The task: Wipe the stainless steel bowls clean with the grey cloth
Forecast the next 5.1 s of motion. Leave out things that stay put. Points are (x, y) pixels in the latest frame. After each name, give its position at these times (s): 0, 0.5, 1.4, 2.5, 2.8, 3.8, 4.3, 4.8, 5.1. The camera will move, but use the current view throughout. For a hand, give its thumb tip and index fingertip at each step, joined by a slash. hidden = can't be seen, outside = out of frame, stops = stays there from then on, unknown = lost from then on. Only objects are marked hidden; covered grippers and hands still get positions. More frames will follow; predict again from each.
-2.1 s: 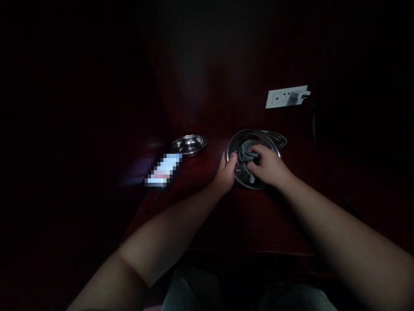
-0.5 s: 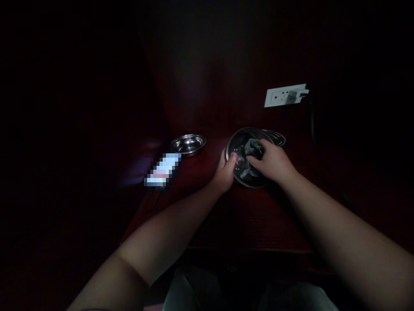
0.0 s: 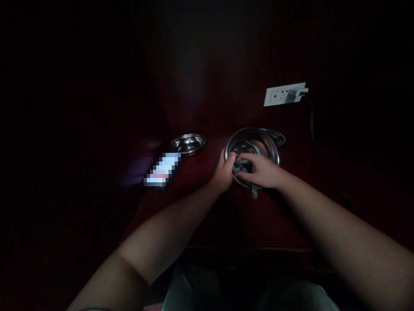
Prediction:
grey cloth: (244, 167) (242, 158) (243, 166) (250, 156) (257, 152) (244, 169) (250, 150) (248, 161) (244, 168)
right hand: (238, 174)/(234, 166) (241, 162)/(238, 153) (240, 171)/(236, 164) (251, 157)/(247, 150) (258, 154)/(255, 145) (240, 171)/(234, 167) (250, 155)/(245, 145) (249, 163)/(244, 158) (244, 170)/(234, 165)

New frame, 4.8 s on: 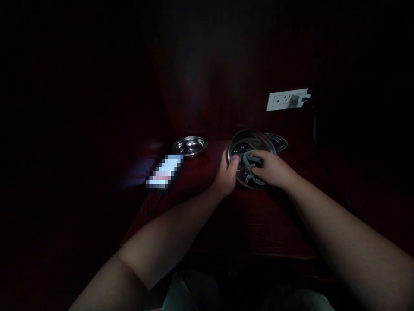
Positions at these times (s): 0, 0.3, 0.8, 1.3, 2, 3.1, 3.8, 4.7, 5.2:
grey cloth: (251, 165) (247, 172) (255, 154) (249, 169) (243, 153) (241, 162) (245, 152) (242, 171) (239, 163)
left hand: (236, 154)/(236, 147) (239, 157)/(238, 146) (244, 159)/(238, 144) (238, 157)/(232, 144) (237, 156)/(234, 147) (233, 153)/(227, 146) (236, 155)/(233, 149) (232, 155)/(226, 146) (235, 155)/(235, 147)
right hand: (251, 167)/(247, 162) (246, 174)/(237, 168) (258, 158)/(253, 147) (246, 170)/(241, 163) (242, 168)/(240, 149) (245, 174)/(234, 166) (250, 170)/(240, 152) (250, 177)/(237, 176) (244, 172)/(231, 157)

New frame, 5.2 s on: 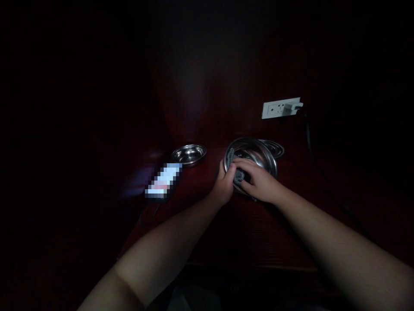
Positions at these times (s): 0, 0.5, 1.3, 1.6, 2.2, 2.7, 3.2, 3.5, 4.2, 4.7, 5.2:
grey cloth: (237, 170) (242, 160) (241, 177) (238, 175) (242, 161) (245, 157) (243, 170) (242, 172) (241, 179) stops
right hand: (242, 180)/(229, 165) (248, 178)/(239, 160) (247, 184)/(233, 181) (245, 182)/(231, 177) (246, 169)/(236, 162) (248, 169)/(243, 158) (246, 178)/(240, 172) (244, 181)/(239, 177) (241, 186)/(236, 183) (241, 185)/(234, 182) (242, 182)/(231, 172)

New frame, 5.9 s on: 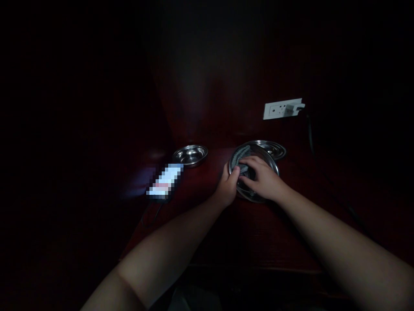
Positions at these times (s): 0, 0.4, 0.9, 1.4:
right hand: (242, 178)/(238, 163) (244, 176)/(242, 163) (244, 178)/(241, 168) (244, 181)/(240, 176)

